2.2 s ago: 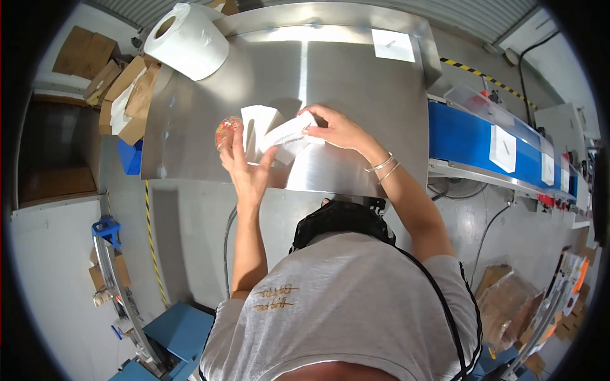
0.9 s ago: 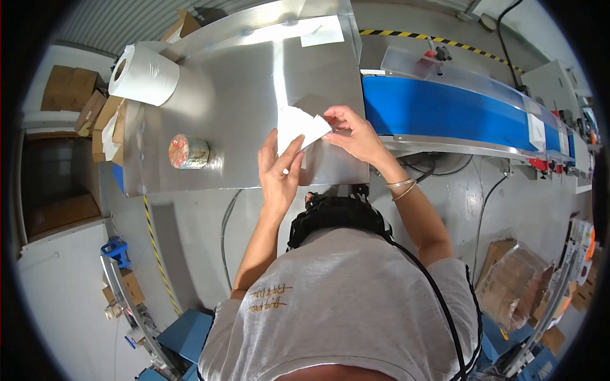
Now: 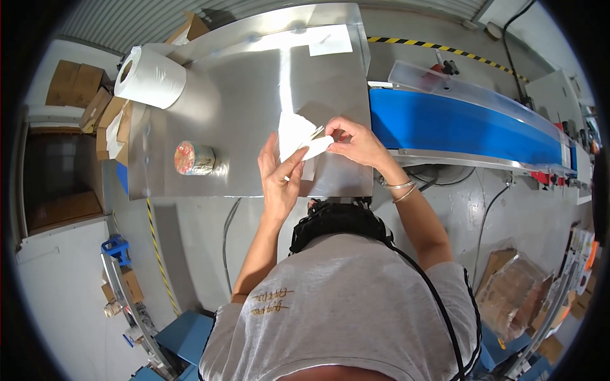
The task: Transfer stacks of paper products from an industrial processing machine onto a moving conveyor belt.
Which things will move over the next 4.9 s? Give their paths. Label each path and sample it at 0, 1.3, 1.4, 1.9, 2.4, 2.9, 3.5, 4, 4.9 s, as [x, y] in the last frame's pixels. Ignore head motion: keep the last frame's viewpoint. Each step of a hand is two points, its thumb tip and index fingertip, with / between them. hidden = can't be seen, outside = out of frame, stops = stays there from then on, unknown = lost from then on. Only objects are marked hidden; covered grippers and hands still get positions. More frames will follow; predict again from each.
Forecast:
small white napkin stack: [317, 147] [460, 126] [460, 126] [460, 126] [460, 126] [460, 126] hidden hidden hidden
small white napkin stack: hidden hidden hidden [302, 143] [293, 140] [355, 136] [457, 118] [510, 134] [510, 134]
small white napkin stack: [292, 133] [283, 135] [287, 134] [274, 135] [261, 133] [272, 121] [322, 145] [328, 165] [528, 138]
left hand: [300, 165]/[304, 149] [298, 159]/[293, 140] [299, 158]/[294, 139] [292, 160]/[295, 145] [292, 156]/[293, 144] [289, 150]/[274, 130] [330, 192]/[311, 154] [309, 179]/[306, 168] [363, 148]/[358, 134]
right hand: [328, 148]/[327, 134] [375, 133]/[382, 107] [355, 142]/[360, 112] [319, 149]/[321, 120] [316, 148]/[310, 129] [374, 122]/[375, 116] [451, 108]/[467, 99] [357, 180]/[348, 126] [495, 138]/[510, 131]

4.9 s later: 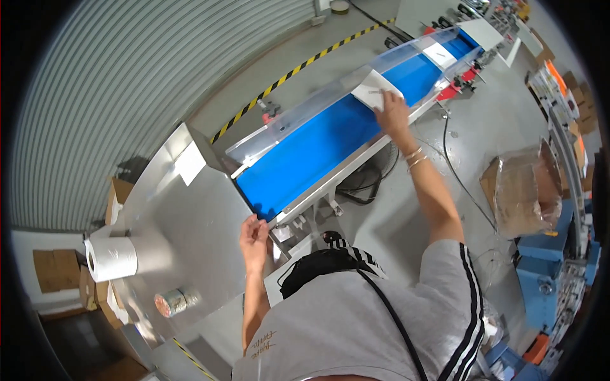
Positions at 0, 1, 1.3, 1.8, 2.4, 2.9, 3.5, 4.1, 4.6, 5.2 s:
red can: hidden outside outside outside outside outside [447, 378] [447, 380] [450, 378] [464, 369]
can with pale yellow top: hidden outside outside outside outside outside [482, 371] [483, 380] stops
small white napkin stack: [376, 92] [466, 84] [466, 84] hidden hidden hidden hidden hidden hidden hidden
left hand: [264, 226]/[256, 216] [288, 226]/[285, 213] [285, 220]/[280, 206] [382, 350]/[387, 339] [431, 360]/[436, 356] [435, 373]/[445, 364] [440, 379]/[448, 372] outside/[457, 378] outside/[463, 375] outside/[455, 378]
right hand: [373, 110]/[379, 91] [331, 285]/[340, 273] [341, 334]/[349, 325] outside outside outside [476, 369]/[482, 367] [477, 378]/[481, 377] outside outside

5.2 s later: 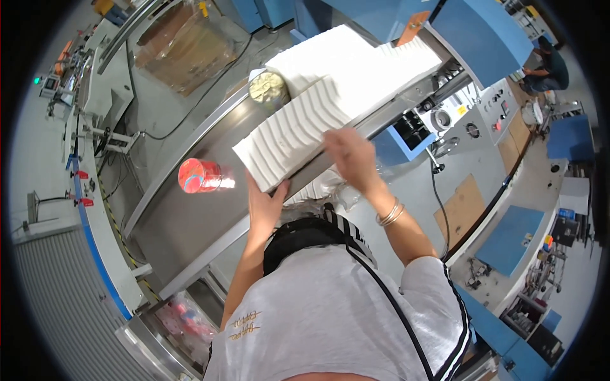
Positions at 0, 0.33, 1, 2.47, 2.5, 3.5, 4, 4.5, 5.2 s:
red can: [199, 176] [199, 176] [199, 176] [199, 176] [199, 176] [199, 176] [201, 123] [335, 103] [369, 93]
long row of white napkins: [319, 119] [324, 113] [326, 112] [315, 118] [311, 120] [230, 181] [231, 181] [240, 168] [234, 179]
left hand: [287, 182]/[252, 163] [285, 180]/[246, 159] [283, 180]/[243, 159] [271, 157]/[256, 145] [269, 158]/[253, 147] [200, 223]/[191, 214] [198, 225]/[188, 218] [192, 227]/[188, 219] [191, 227]/[190, 220]
right hand: [328, 146]/[330, 137] [401, 97]/[412, 85] [405, 94]/[410, 79] [374, 94]/[386, 79] [371, 97]/[383, 80] [215, 158]/[221, 117] [212, 136]/[213, 88] [321, 100]/[348, 79] [286, 103]/[302, 112]

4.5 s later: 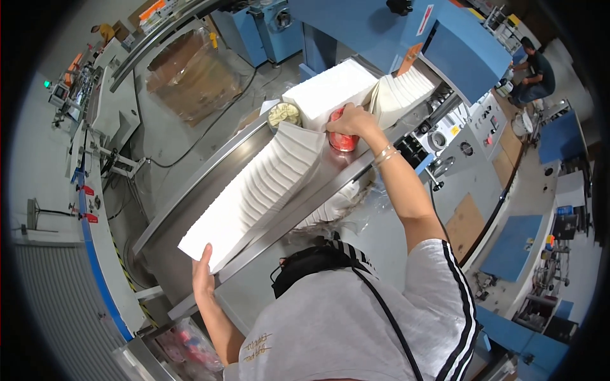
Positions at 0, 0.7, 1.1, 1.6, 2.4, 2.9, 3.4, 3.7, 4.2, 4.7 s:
red can: [343, 131] [372, 121] [372, 121] [372, 121] [372, 121] hidden hidden hidden hidden hidden
long row of white napkins: [257, 190] [246, 203] [212, 234] [199, 252] [136, 296] [145, 367] [159, 377] [149, 371] [150, 368] [146, 374]
left hand: [208, 247]/[201, 240] [207, 245]/[203, 241] [188, 256]/[189, 248] [167, 267]/[175, 264] [144, 301]/[144, 289] [161, 380]/[166, 376] outside [149, 362]/[151, 355] [134, 340]/[134, 334] [129, 343]/[127, 338]
right hand: [331, 129]/[353, 110] [302, 130]/[314, 140] [259, 186]/[275, 166] [246, 191]/[264, 182] [156, 239]/[160, 194] [129, 341]/[129, 334] [141, 371]/[141, 361] outside/[152, 380] outside [133, 336]/[134, 344]

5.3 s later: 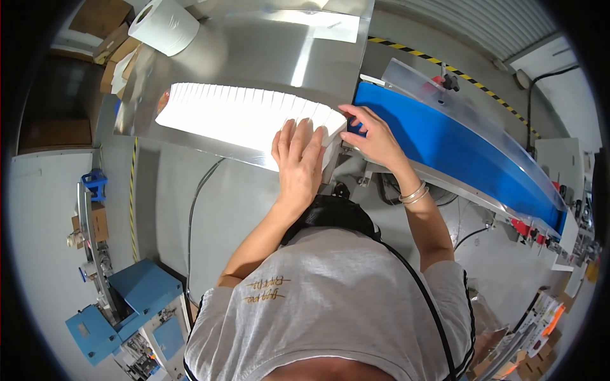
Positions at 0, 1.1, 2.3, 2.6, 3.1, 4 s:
small white napkin stack: hidden [334, 138] [451, 140] [490, 159] stops
small white napkin stack: hidden hidden hidden [334, 131] [441, 136] [521, 181]
left hand: [318, 150]/[321, 129] [317, 151]/[322, 133] [310, 146]/[312, 127] [310, 147]/[312, 129] [305, 140]/[307, 126] [298, 143]/[305, 129]
right hand: [345, 135]/[342, 107] [344, 137]/[344, 124] [429, 126]/[446, 111] [342, 139]/[336, 116] [421, 125]/[438, 110] [345, 136]/[342, 106]

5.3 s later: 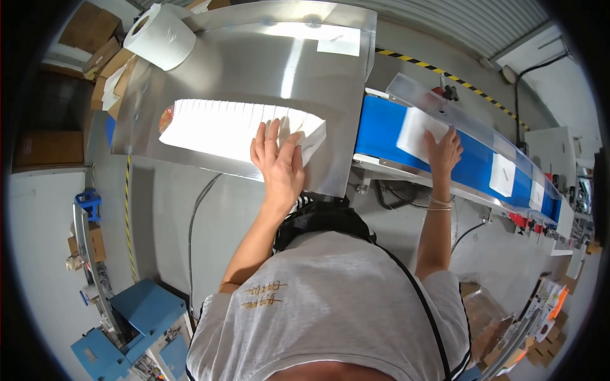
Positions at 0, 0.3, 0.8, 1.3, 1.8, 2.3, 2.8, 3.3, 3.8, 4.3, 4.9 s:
small white napkin stack: [422, 135] [530, 170] [530, 170] [530, 170] [530, 170] [530, 170] hidden hidden hidden hidden hidden
small white napkin stack: hidden [346, 136] [423, 133] [537, 175] [537, 175] [537, 175] [537, 175] hidden hidden hidden hidden
small white napkin stack: hidden hidden hidden [349, 130] [542, 200] [542, 200] [542, 200] [542, 200] [542, 200] hidden hidden
small white napkin stack: hidden hidden hidden hidden [299, 113] [399, 126] [512, 178] [512, 178] [512, 178] [512, 178] hidden
small white napkin stack: hidden hidden hidden hidden hidden hidden [317, 124] [475, 155] stops
small white napkin stack: hidden hidden hidden hidden hidden hidden hidden [285, 133] [360, 125] [443, 141] [443, 141]
small white napkin stack: hidden hidden hidden hidden hidden hidden hidden hidden hidden [278, 127] [406, 128]
left hand: [295, 149]/[299, 135] [302, 156]/[309, 140] [288, 149]/[293, 134] [280, 145]/[277, 129] [285, 152]/[290, 137] [271, 146]/[273, 132] [267, 144]/[260, 124] [261, 145]/[266, 132] [254, 141]/[251, 123] [259, 145]/[262, 131] [248, 139]/[249, 125]
right hand: [429, 129]/[443, 128] [332, 150]/[326, 123] [415, 126]/[434, 115] [370, 125]/[374, 126] [324, 140]/[318, 114] [408, 121]/[425, 115] [333, 133]/[335, 124] [347, 132]/[349, 106] [380, 119]/[380, 121] [307, 128]/[305, 109] [413, 122]/[423, 120]

